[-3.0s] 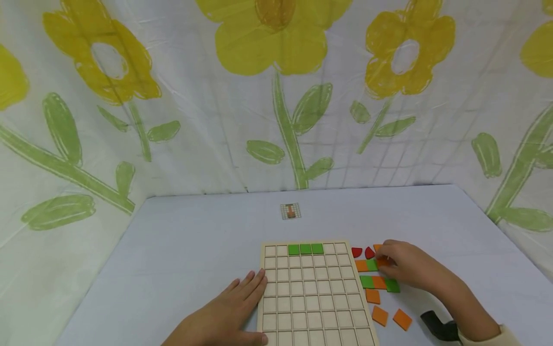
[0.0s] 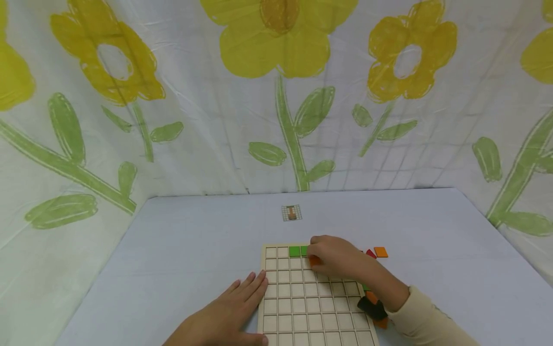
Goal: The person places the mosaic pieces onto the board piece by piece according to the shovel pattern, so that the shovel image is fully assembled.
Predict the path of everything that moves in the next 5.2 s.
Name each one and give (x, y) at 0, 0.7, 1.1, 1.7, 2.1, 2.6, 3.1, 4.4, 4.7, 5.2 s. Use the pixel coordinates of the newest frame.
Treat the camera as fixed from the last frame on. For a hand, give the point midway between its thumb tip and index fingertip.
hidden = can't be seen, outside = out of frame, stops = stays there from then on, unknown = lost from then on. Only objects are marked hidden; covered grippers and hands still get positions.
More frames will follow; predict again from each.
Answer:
orange square tile: (381, 252) (381, 252) (381, 252) (381, 252) (381, 254) (381, 252) (383, 255) (374, 258) (369, 261) (361, 265)
right hand: (309, 267) (301, 267) (302, 268) (332, 267) (374, 260) (379, 256) (382, 260) (372, 264) (366, 267) (359, 271)

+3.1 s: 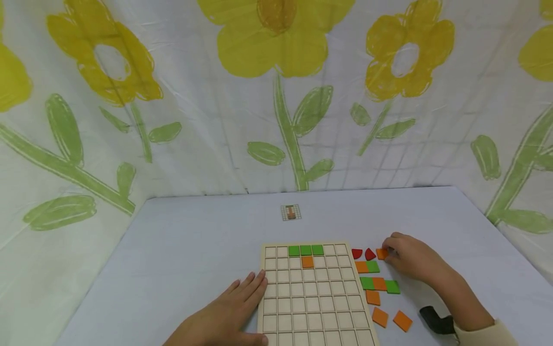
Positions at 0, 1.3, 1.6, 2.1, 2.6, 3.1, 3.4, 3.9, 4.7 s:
orange square tile: (382, 254) (373, 257) (368, 260) (360, 263) (352, 267) (345, 270) (342, 270) (337, 272) (330, 273)
right hand: (381, 258) (371, 263) (366, 266) (358, 270) (349, 272) (343, 274) (340, 275) (335, 276) (329, 277)

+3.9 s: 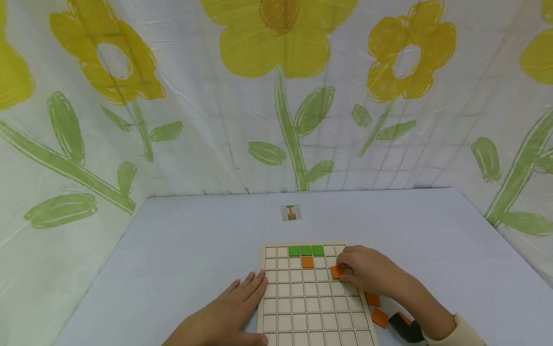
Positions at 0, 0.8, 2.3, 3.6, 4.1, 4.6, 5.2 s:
orange square tile: (337, 272) (331, 273) (315, 274) (308, 274) stops
right hand: (335, 277) (329, 277) (315, 280) (311, 279) (325, 278) (358, 280) (380, 318)

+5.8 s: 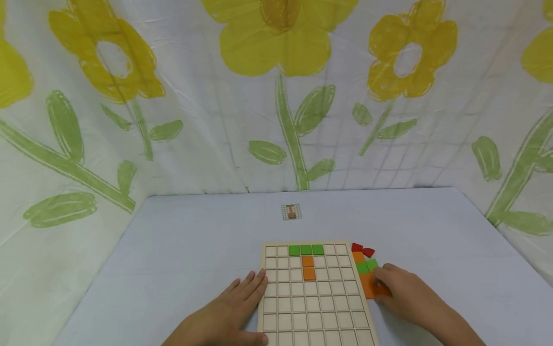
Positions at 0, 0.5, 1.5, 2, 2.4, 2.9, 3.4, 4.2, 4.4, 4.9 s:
orange square tile: (380, 289) (380, 287) (380, 287) (373, 288) (367, 289) (363, 290) (354, 290) (332, 287) (323, 288) (313, 289)
right hand: (371, 297) (373, 293) (374, 294) (364, 294) (360, 295) (356, 294) (348, 294) (327, 292) (319, 294) (308, 295)

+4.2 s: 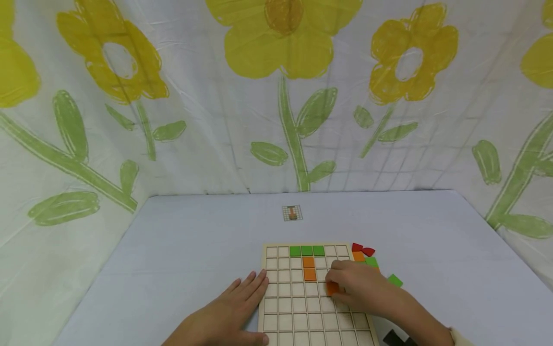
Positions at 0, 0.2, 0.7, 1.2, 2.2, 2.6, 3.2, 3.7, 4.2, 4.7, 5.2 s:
orange square tile: (333, 288) (323, 289) (313, 290) stops
orange square tile: (369, 291) (369, 291) (369, 291) (369, 291) (369, 291) (369, 291) (368, 289) (369, 287) (363, 290) (355, 293) (341, 298)
right hand: (327, 293) (320, 295) (309, 296) (306, 293) (350, 287) (366, 286) (365, 295) (365, 292) (360, 296) (351, 299) (338, 302)

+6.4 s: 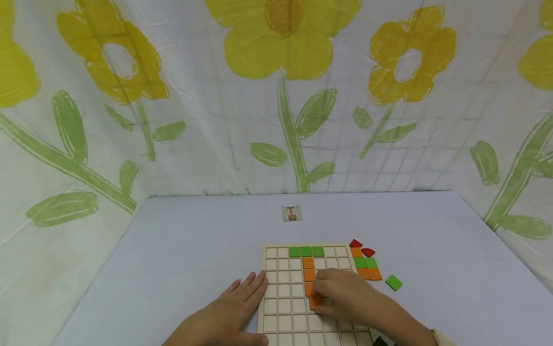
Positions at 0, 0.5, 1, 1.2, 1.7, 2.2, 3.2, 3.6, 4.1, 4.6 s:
orange square tile: (357, 253) (357, 253) (357, 253) (357, 252) (356, 251) (361, 259) (359, 260) (360, 259) (357, 256) (346, 270)
right hand: (314, 309) (312, 311) (324, 296) (338, 273) (352, 260) (356, 264) (354, 260) (352, 263) (350, 261) (342, 277)

